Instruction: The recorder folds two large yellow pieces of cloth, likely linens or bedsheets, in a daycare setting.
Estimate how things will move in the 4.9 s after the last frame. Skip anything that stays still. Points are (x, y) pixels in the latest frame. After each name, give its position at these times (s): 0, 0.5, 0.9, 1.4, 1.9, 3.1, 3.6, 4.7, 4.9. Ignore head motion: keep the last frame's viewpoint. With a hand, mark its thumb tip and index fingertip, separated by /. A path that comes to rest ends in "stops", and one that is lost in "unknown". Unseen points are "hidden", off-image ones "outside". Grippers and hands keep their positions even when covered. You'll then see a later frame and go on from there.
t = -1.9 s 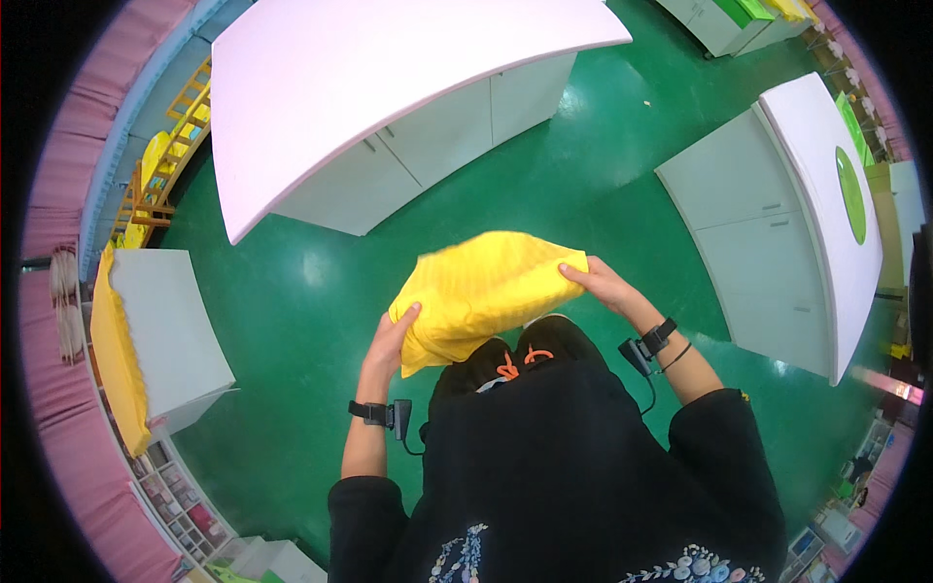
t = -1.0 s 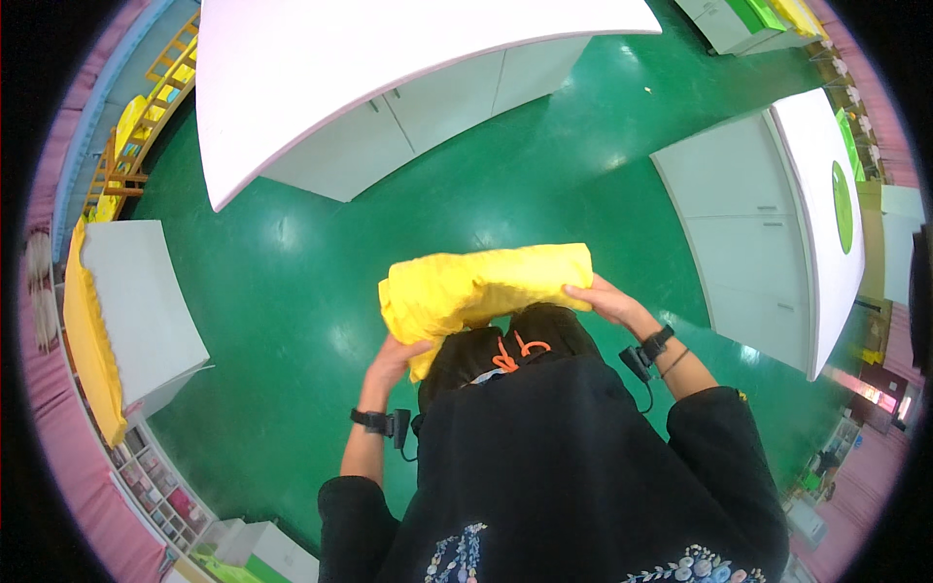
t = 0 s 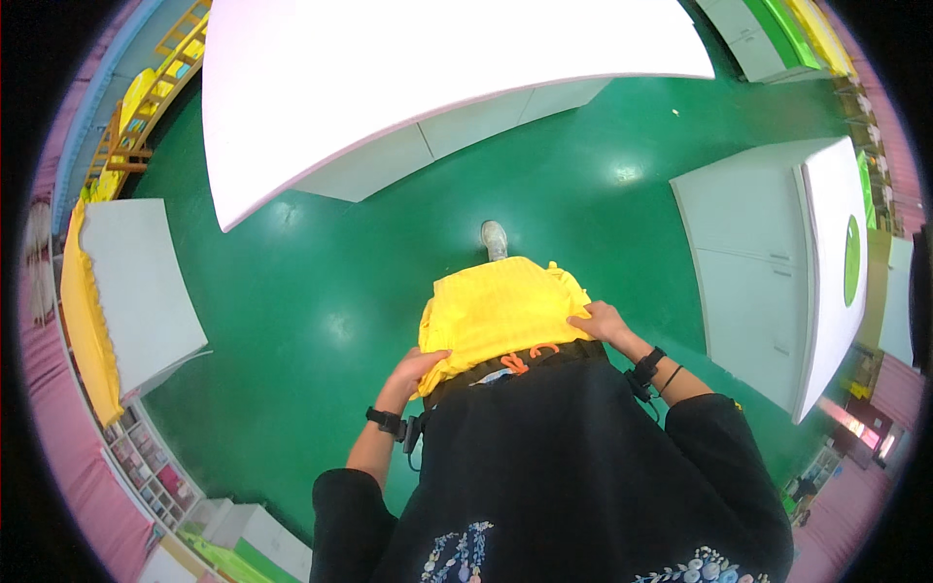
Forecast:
folded yellow ruffled sheet: (503, 310) (505, 249) (492, 219) (387, 105) (368, 94) (349, 79) (356, 84) (373, 96) (372, 89)
left hand: (449, 355)/(448, 350) (462, 322)/(463, 294) (428, 282)/(436, 264) (281, 143)/(293, 121) (270, 121)/(256, 126) (274, 154)/(276, 161) (300, 160)/(280, 152) (339, 186)/(337, 178) (361, 202)/(357, 217)
right hand: (570, 324)/(583, 314) (580, 276)/(564, 258) (574, 225)/(562, 219) (533, 48)/(529, 34) (467, 47)/(506, 28) (469, 68)/(455, 57) (480, 81)/(484, 46) (482, 86)/(485, 72) (490, 79)/(492, 62)

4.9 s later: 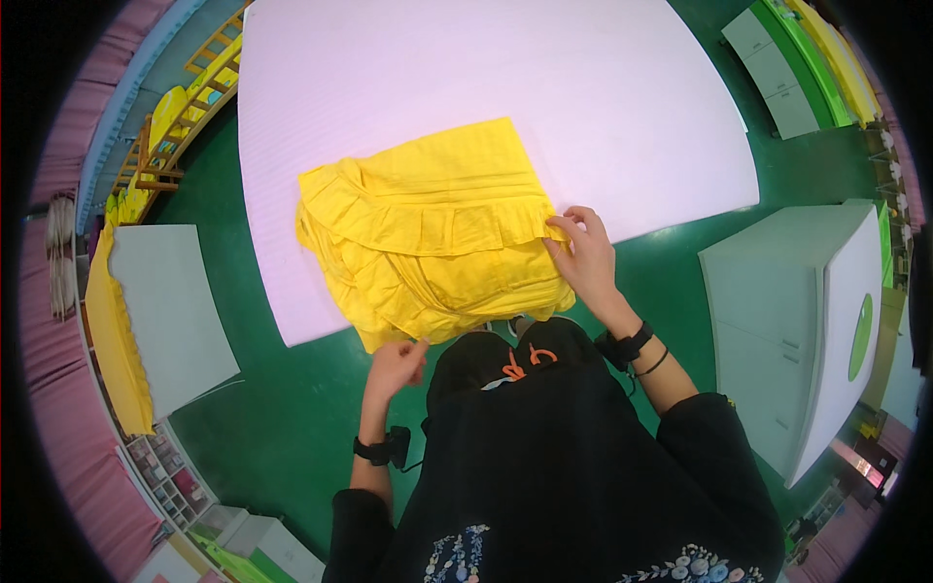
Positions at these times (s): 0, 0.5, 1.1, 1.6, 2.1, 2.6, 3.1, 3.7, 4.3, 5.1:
folded yellow ruffled sheet: (433, 240) (420, 232) (422, 235) (422, 240) (432, 244) (421, 239) (423, 239) (415, 251) (421, 243) (411, 239)
left hand: (423, 346)/(419, 358) (482, 281)/(485, 257) (446, 313)/(458, 303) (442, 301)/(449, 292) (414, 295)/(415, 279) (467, 307)/(475, 297) (384, 275)/(381, 276) (315, 273)/(305, 266) (390, 263)/(381, 231) (385, 217)/(376, 183)
right hand: (552, 242)/(555, 222) (531, 280)/(527, 271) (537, 277)/(538, 250) (500, 301)/(497, 277) (515, 267)/(513, 255) (559, 247)/(550, 225) (560, 265)/(537, 253) (553, 292)/(532, 282) (508, 200)/(520, 186) (434, 205)/(428, 159)

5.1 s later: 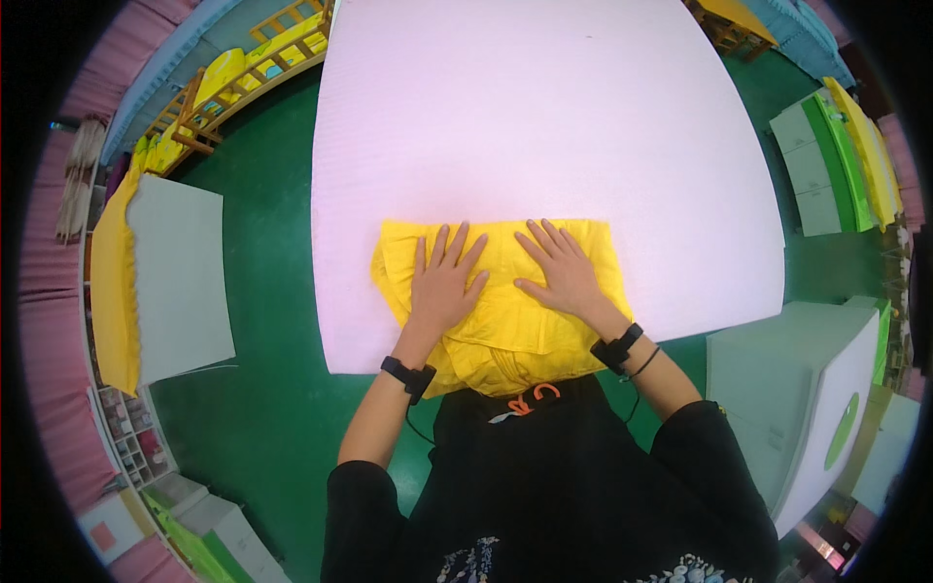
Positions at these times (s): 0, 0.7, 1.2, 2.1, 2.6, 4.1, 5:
folded yellow ruffled sheet: (500, 303) (531, 297) (408, 379) (161, 458) (136, 446) (126, 447) (120, 425)
large yellow ruffled sheet: (114, 284) (114, 284) (114, 284) (114, 284) (114, 284) (137, 307) (127, 306)
left hand: (480, 274)/(479, 239) (414, 256)/(381, 233) (406, 320)/(401, 291) (215, 451)/(205, 443) (191, 460)/(186, 457) (145, 454)/(144, 450) (132, 437)/(131, 434)
right hand: (528, 275)/(533, 230) (585, 245)/(597, 223) (573, 289)/(567, 267) (207, 369)/(207, 361) (161, 375)/(160, 370) (142, 360)/(153, 357) (100, 362)/(102, 354)

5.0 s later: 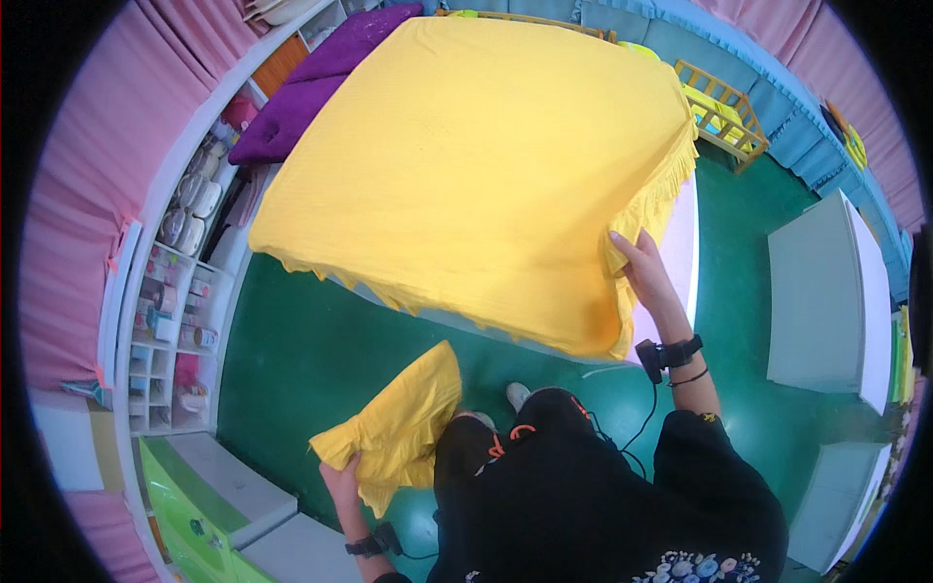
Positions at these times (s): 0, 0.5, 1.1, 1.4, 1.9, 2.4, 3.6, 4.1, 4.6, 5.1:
folded yellow ruffled sheet: (399, 427) (250, 384) (189, 310) (169, 235) (194, 144) (262, 107) (268, 92) stops
large yellow ruffled sheet: (488, 175) (440, 156) (426, 142) (400, 128) (347, 91) (326, 66) (408, 133) (403, 100) (408, 137) (405, 150)
left hand: (357, 454)/(344, 440) (252, 417)/(242, 405) (194, 344)/(192, 337) (173, 268)/(174, 262) (204, 168)/(209, 162) (256, 107)/(262, 102) (300, 99)/(312, 105) (294, 23)/(304, 10) (316, 53)/(323, 57) (319, 88)/(322, 95)
right hand: (615, 232)/(609, 217) (428, 120)/(438, 119) (315, 95)/(326, 96) (272, 142)/(284, 143) (293, 177)/(304, 177) (305, 165)/(311, 167) (240, 136)/(248, 141) (311, 212)/(316, 209) (270, 198)/(282, 192) (246, 165)/(263, 157)

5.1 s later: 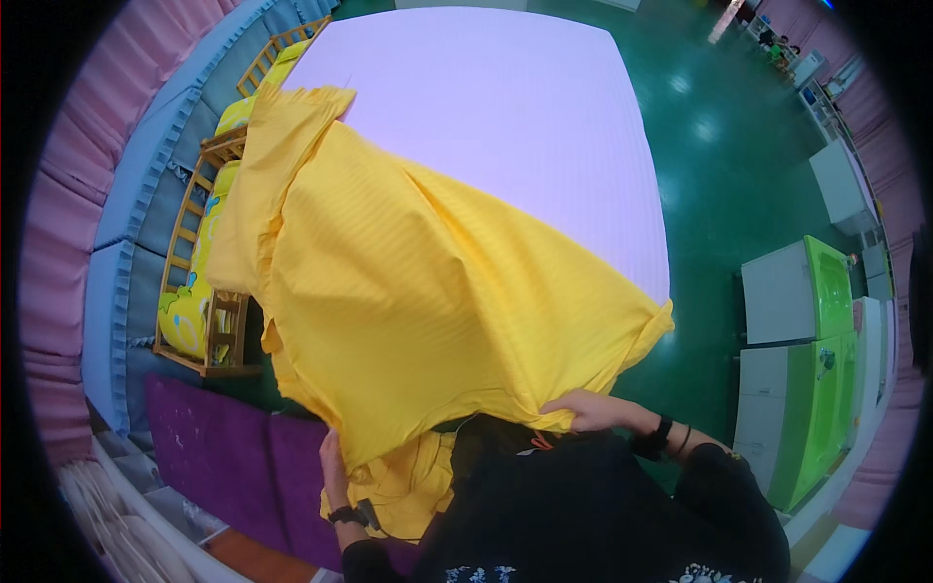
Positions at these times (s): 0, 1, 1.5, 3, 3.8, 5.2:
large yellow ruffled sheet: (415, 291) (480, 367) (484, 346) (563, 385) (655, 464) (824, 326)
left hand: (335, 430)/(344, 427) (254, 512)/(260, 488) (318, 513)/(303, 453) (701, 528)/(693, 521) (569, 433)/(570, 412) (736, 313)/(729, 318)
right hand: (573, 423)/(542, 409) (705, 347)/(701, 336) (710, 367)/(707, 357) (625, 451)/(601, 433) (749, 492)/(744, 489) (864, 334)/(857, 324)

